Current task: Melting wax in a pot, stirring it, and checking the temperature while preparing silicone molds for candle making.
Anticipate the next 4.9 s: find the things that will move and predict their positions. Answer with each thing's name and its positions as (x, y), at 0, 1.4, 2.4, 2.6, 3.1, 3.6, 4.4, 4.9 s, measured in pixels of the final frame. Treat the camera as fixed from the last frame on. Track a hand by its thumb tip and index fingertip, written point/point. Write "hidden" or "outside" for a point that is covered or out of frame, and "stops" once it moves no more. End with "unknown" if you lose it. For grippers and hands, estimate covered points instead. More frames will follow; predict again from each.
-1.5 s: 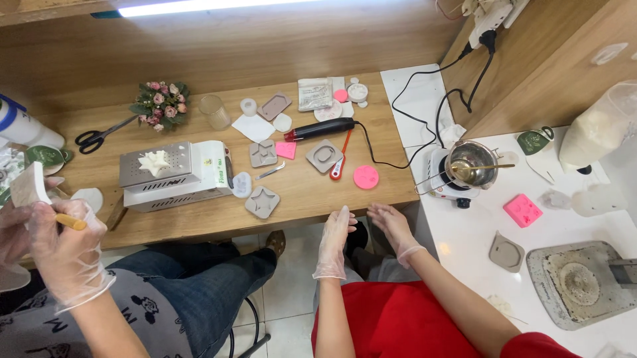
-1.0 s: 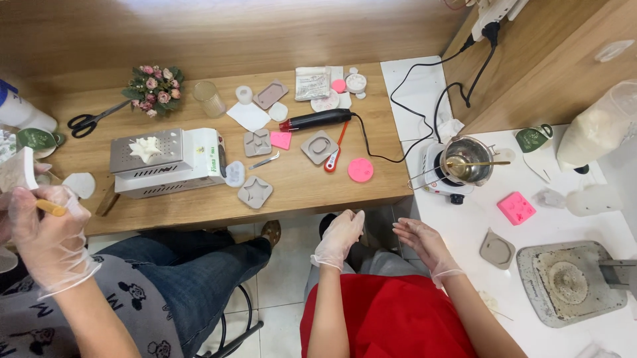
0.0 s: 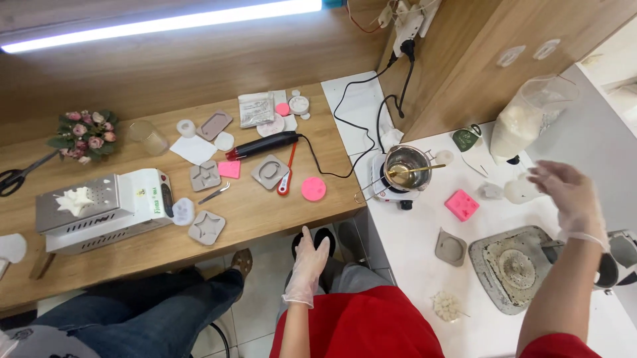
pink square silicone flower mold: (461, 205) (456, 202) (446, 232) (425, 228) (411, 221) (332, 208) (347, 228) (393, 254)
left hand: (326, 242)/(304, 230) (320, 250)/(299, 241) (432, 207)/(449, 192) (414, 210)/(425, 209) (389, 196)/(397, 195) (321, 194)/(314, 190) (336, 209)/(340, 216) (387, 242)/(393, 251)
right hand: (538, 174)/(538, 166) (454, 211)/(467, 200) (459, 289)/(459, 197) (441, 278)/(441, 196) (424, 266)/(425, 187) (463, 186)/(466, 186) (433, 158)/(437, 157) (441, 163)/(434, 164)

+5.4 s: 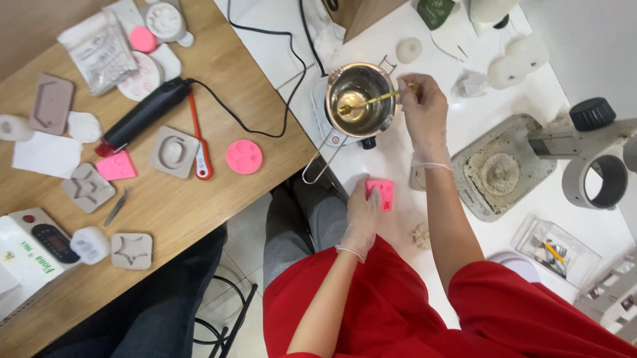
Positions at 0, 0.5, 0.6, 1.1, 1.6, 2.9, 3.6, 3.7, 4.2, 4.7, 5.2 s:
red digital probe thermometer: (202, 160) (202, 160) (202, 160) (202, 160) (218, 138) (306, 285) (404, 284) (414, 286) (558, 227) (531, 163) (499, 131)
thin red thermometer probe cover: (194, 116) (194, 116) (194, 116) (194, 116) (212, 107) (255, 204) (231, 308) (239, 312) (132, 338) (203, 262) (186, 235)
left hand: (376, 187)/(369, 173) (360, 193)/(354, 182) (348, 202)/(344, 192) (261, 194)/(260, 186) (230, 153)/(217, 149) (323, 302)/(304, 272) (225, 284)/(244, 253) (232, 285)/(255, 255) (112, 323)/(137, 282) (188, 248)/(205, 232) (190, 235)/(219, 235)
right hand: (403, 84)/(404, 79) (442, 115)/(442, 106) (438, 130)/(437, 121) (388, 207)/(384, 162) (380, 206)/(390, 171) (296, 261)/(288, 244) (399, 247)/(396, 197) (425, 242)/(398, 194) (563, 194)/(520, 177) (541, 150)/(513, 132) (524, 128)/(492, 113)

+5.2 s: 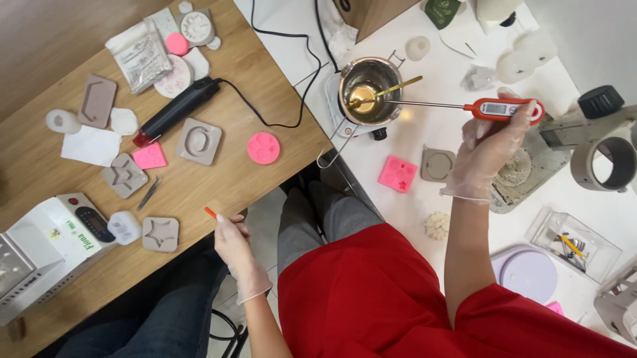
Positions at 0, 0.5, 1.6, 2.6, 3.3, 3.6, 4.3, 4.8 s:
red digital probe thermometer: (506, 109) (511, 98) (440, 81) stops
thin red thermometer probe cover: (213, 215) (223, 173) stops
left hand: (215, 218)/(241, 218) (232, 189)/(215, 169) (225, 182)/(208, 167) stops
right hand: (532, 107)/(500, 95) (540, 95)/(510, 88) (457, 74)/(433, 73) stops

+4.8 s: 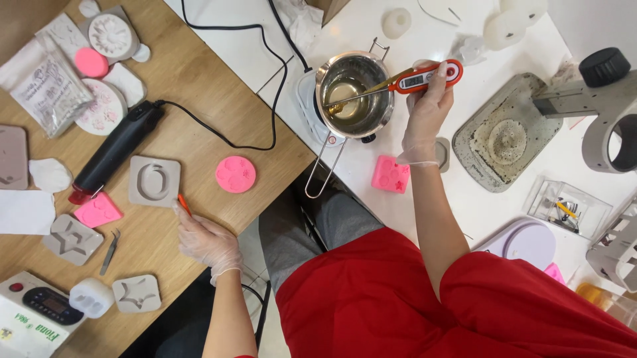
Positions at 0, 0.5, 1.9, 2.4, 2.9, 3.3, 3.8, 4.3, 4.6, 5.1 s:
red digital probe thermometer: (426, 78) (427, 78) (428, 78) (427, 77) (427, 77) (429, 77) (430, 76) (442, 74) stops
thin red thermometer probe cover: (184, 205) (185, 205) (190, 204) (188, 204) (189, 203) (189, 201) (186, 200) (204, 198) stops
left hand: (197, 218)/(172, 203) (198, 215)/(179, 203) (202, 215)/(182, 200) (201, 213)/(182, 200) (202, 213)/(180, 199) (203, 212)/(181, 198) (201, 210)/(180, 195) (213, 197)/(210, 212) (213, 202)/(213, 215) (214, 204)/(211, 212)
right hand: (446, 68)/(419, 69) (448, 62)/(422, 69) (449, 64)/(424, 69) (449, 61)/(423, 69) (448, 62)/(422, 69) (449, 62)/(423, 69) (451, 60)/(424, 68) (467, 59)/(439, 65) stops

